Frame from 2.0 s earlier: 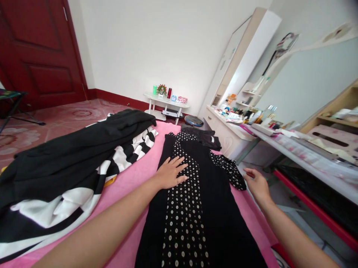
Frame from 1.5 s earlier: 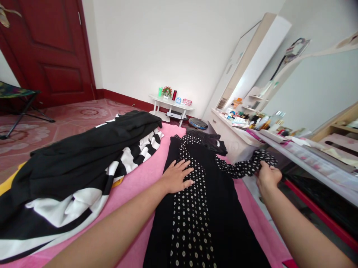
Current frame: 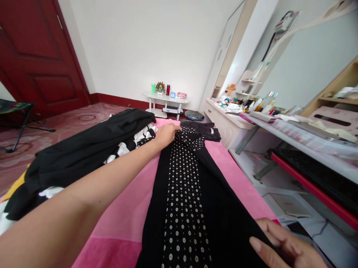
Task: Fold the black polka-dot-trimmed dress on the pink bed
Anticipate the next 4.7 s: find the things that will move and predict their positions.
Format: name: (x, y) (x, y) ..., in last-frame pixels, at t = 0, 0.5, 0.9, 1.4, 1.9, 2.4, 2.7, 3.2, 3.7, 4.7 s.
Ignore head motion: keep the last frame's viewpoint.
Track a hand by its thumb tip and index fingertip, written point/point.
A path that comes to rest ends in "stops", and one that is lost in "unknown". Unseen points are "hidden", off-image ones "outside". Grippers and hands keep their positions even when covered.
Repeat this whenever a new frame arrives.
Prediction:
black dress with polka-dot trim: (190, 195) (182, 187) (179, 170) (183, 167) (182, 166) (182, 171) (182, 173) (179, 177) stops
left hand: (175, 132)/(181, 131) (157, 139)/(160, 140) (191, 154)/(192, 147) (184, 146)/(181, 137) (171, 143)/(172, 141) (170, 147)/(170, 144) (170, 147)/(170, 144) (172, 147)/(172, 146) (147, 148)/(142, 141) (127, 158)/(130, 147)

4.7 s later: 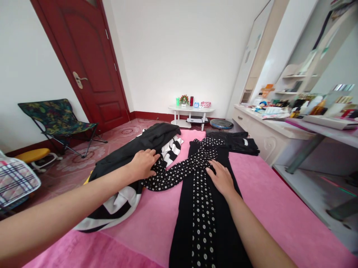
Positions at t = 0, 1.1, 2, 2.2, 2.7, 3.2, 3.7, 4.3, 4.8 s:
black dress with polka-dot trim: (207, 199) (207, 198) (207, 197) (207, 199) (211, 209) (212, 197) (209, 188) (211, 217) (209, 223)
left hand: (156, 171)/(159, 160) (162, 151)/(166, 145) (164, 145)/(161, 146) (185, 149)/(183, 149) (231, 190)/(237, 188) (223, 190)/(224, 177) (224, 191)/(227, 180) (222, 191)/(223, 178) (223, 191)/(224, 180)
right hand: (208, 168)/(209, 161) (210, 168)/(211, 162) (203, 172)/(200, 174) (219, 162)/(211, 164) (222, 166)/(221, 160) (225, 165)/(223, 162) (216, 152)/(217, 152) (220, 183)/(220, 186) outside

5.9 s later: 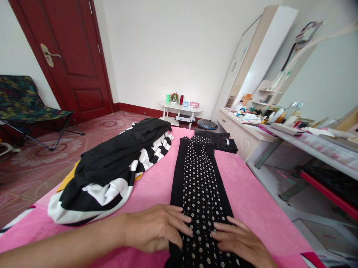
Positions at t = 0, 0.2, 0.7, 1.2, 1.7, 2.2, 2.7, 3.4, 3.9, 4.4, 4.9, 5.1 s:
black dress with polka-dot trim: (200, 197) (199, 196) (200, 171) (201, 171) (199, 172) (199, 171) (211, 144) (199, 175) (199, 175) (195, 174) (198, 174) (199, 175)
left hand: (174, 248)/(192, 259) (186, 240)/(191, 247) (186, 150)/(182, 150) (184, 147)/(186, 142) (200, 156)/(199, 149) (190, 148)/(182, 138) (187, 145)/(191, 123) (198, 166)/(198, 159) (203, 162)/(201, 159) (169, 141)/(171, 141) (185, 155)/(193, 147) (187, 156)/(194, 150)

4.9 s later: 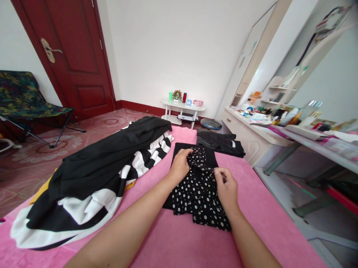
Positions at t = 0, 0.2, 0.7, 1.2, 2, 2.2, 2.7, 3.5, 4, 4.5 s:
left hand: (184, 161)/(194, 152) (186, 162)/(195, 155) (191, 165)/(198, 158) (192, 166)/(188, 152) (195, 159)/(190, 151) (193, 162)/(188, 152) (185, 174)/(183, 161) (181, 207)/(181, 210) (170, 206)/(174, 206) (196, 208)/(201, 202)
right hand: (217, 171)/(215, 173) (229, 174)/(227, 174) (204, 170)/(202, 169) (223, 165)/(223, 162) (198, 159)/(197, 151) (199, 165)/(200, 154) (209, 180)/(212, 168) (217, 180)/(213, 170) (225, 179)/(215, 176) (223, 181)/(214, 179)

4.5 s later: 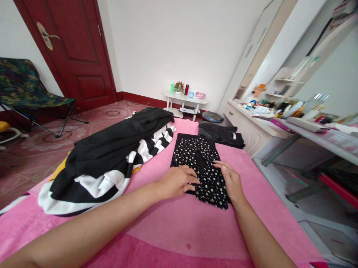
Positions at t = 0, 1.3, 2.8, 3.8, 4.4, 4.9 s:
right hand: (223, 167)/(214, 166) (213, 164)/(225, 157) (202, 161)/(209, 154) (202, 161)/(209, 155) (203, 160)/(208, 155) (218, 171)/(207, 159)

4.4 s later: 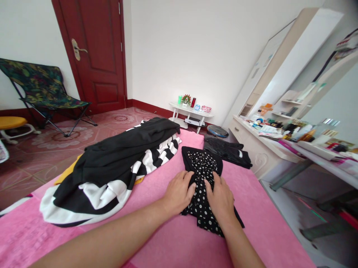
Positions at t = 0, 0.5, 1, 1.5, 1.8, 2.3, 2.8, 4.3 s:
black dress with polka-dot trim: (204, 186) (205, 192) (205, 189) (205, 197) (234, 165) (222, 144) (225, 143) hidden
left hand: (195, 184)/(196, 174) (194, 195)/(196, 174) (193, 198)/(201, 187) (182, 153)/(184, 151) (186, 159)/(186, 154) (190, 166)/(191, 158) (191, 169)/(193, 162) (191, 171)/(194, 169)
right hand: (209, 179)/(213, 173) (224, 193)/(212, 177) (208, 178)/(187, 171) (220, 186)/(212, 178) (251, 163)/(249, 156) (230, 150)/(230, 135) (212, 149)/(212, 138) unknown

